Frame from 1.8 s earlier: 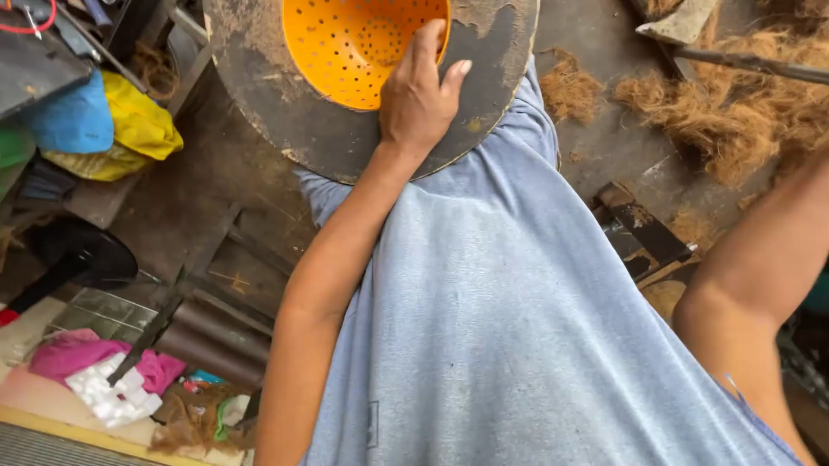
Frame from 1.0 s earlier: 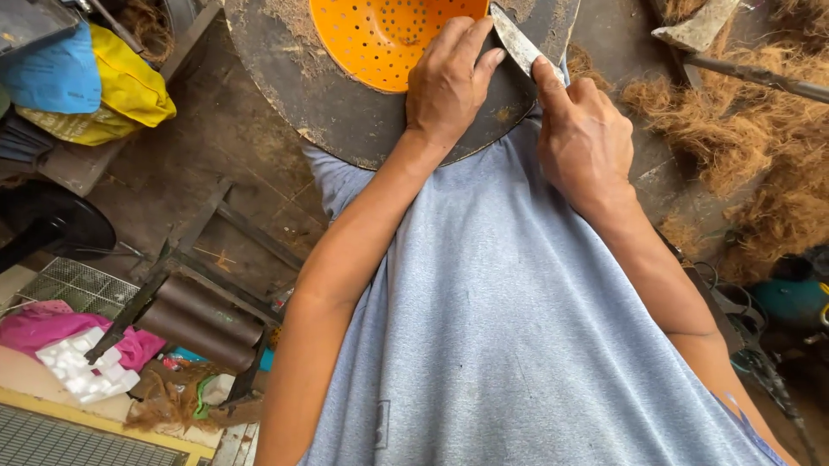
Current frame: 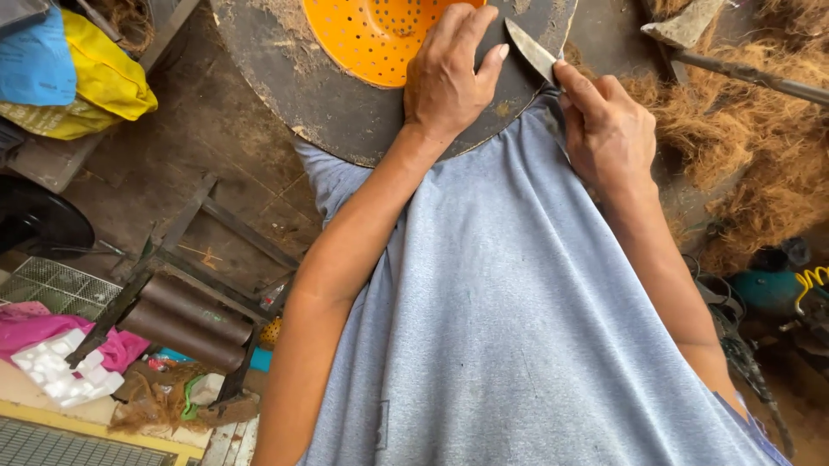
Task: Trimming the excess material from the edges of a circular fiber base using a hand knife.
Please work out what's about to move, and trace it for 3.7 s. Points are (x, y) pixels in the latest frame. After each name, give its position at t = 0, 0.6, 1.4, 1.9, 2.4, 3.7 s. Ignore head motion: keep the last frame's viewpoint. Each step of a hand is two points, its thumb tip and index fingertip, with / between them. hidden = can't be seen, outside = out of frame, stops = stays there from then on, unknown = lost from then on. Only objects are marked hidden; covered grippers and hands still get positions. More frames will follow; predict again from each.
hand knife with wooden handle: (560, 75) (562, 71) (561, 67) (563, 48) (568, 69) (558, 27)
left hand: (503, 45)/(494, 7) (511, 51)/(497, 18) (510, 49)/(511, 5) (509, 47)/outside (512, 50)/(514, 1) (511, 47)/(498, 3)
right hand: (564, 94)/(561, 61) (569, 85)/(561, 59) (570, 82)/(561, 53) (570, 69)/(560, 39) (575, 81)/(572, 54) (566, 38)/(558, 13)

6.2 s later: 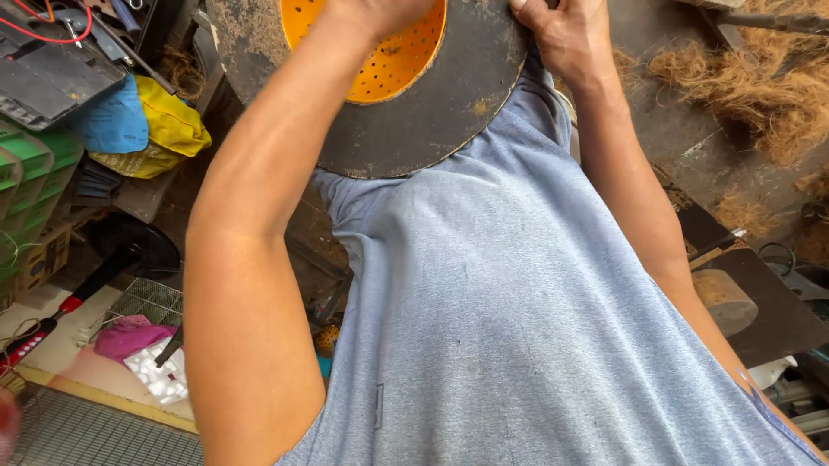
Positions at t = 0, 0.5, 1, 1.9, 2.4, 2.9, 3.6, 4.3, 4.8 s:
hand knife with wooden handle: (551, 4) outside (582, 20) outside outside outside outside outside (561, 35)
dark round disc with orange perforated bowl: (365, 26) (362, 18) (364, 18) (363, 8) (367, 12) (366, 16) (364, 29) stops
right hand: outside outside outside (528, 2)/(528, 5) (528, 3)/(536, 9) outside (493, 15)/outside outside outside

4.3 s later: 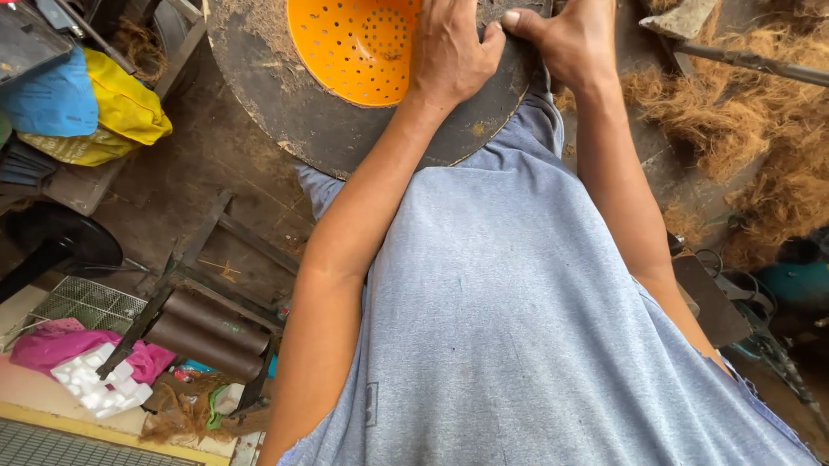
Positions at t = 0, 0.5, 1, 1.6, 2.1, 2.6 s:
hand knife with wooden handle: (557, 8) (566, 57) (568, 61) (560, 21) (574, 24) (575, 27)
left hand: (491, 27)/outside (490, 29)/outside (489, 26)/outside (489, 27)/(477, 3) (485, 26)/(476, 7) (482, 27)/(472, 13)
right hand: (511, 9)/outside outside/(562, 12) outside/(555, 16) (513, 23)/(551, 17) (551, 9)/(567, 48) (555, 4)/(558, 46)

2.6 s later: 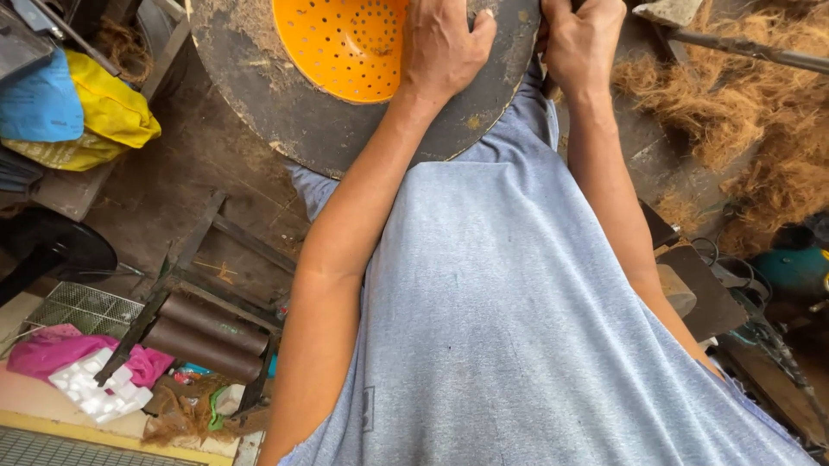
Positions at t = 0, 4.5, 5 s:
hand knife with wooden handle: (570, 13) (567, 41) (576, 30)
right hand: outside/(553, 34) (534, 55)/(536, 35) (548, 19)/(545, 37)

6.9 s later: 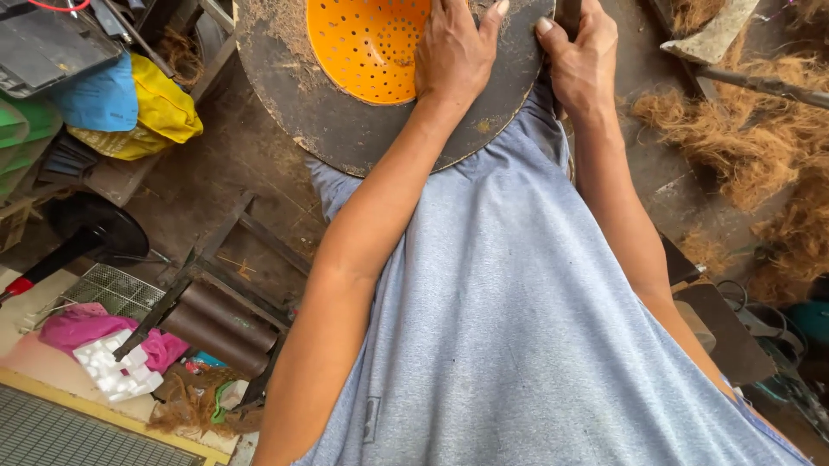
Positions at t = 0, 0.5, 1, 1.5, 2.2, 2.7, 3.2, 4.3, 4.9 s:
hand knife with wooden handle: (567, 19) (569, 21) (569, 27) (565, 23) (565, 25) (564, 25) (567, 25) hidden (543, 79)
left hand: (503, 4)/outside (499, 22)/outside (504, 31)/outside (495, 5)/outside (478, 11)/outside (481, 20)/(461, 24) outside/(459, 30) (450, 19)/(452, 22) (466, 49)/(478, 3)
right hand: (543, 22)/(548, 13) (548, 31)/(553, 22) (546, 34)/(553, 25) (544, 33)/(549, 19) (544, 31)/(550, 17) (546, 32)/(552, 24) (547, 34)/(556, 27) (561, 43)/(556, 4) (538, 88)/(516, 51)

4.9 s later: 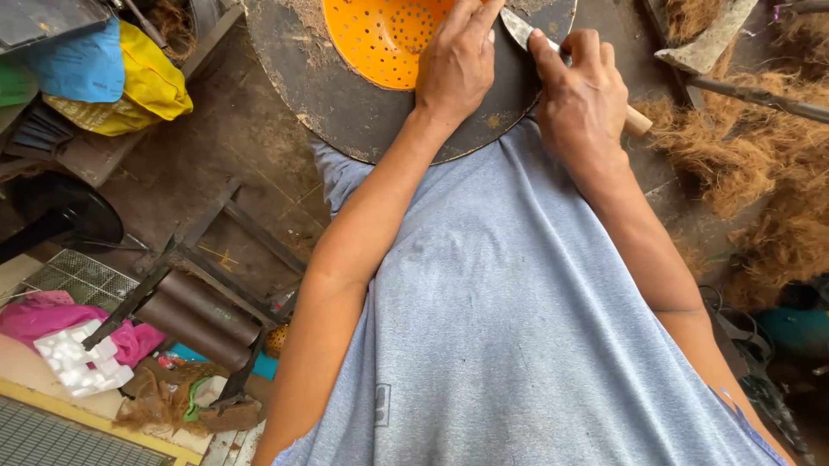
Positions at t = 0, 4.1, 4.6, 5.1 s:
hand knife with wooden handle: (563, 65) (577, 24) (579, 27) (584, 21)
right hand: (557, 74)/(538, 34) (546, 35)/outside (549, 34)/(570, 5) (551, 37)/outside

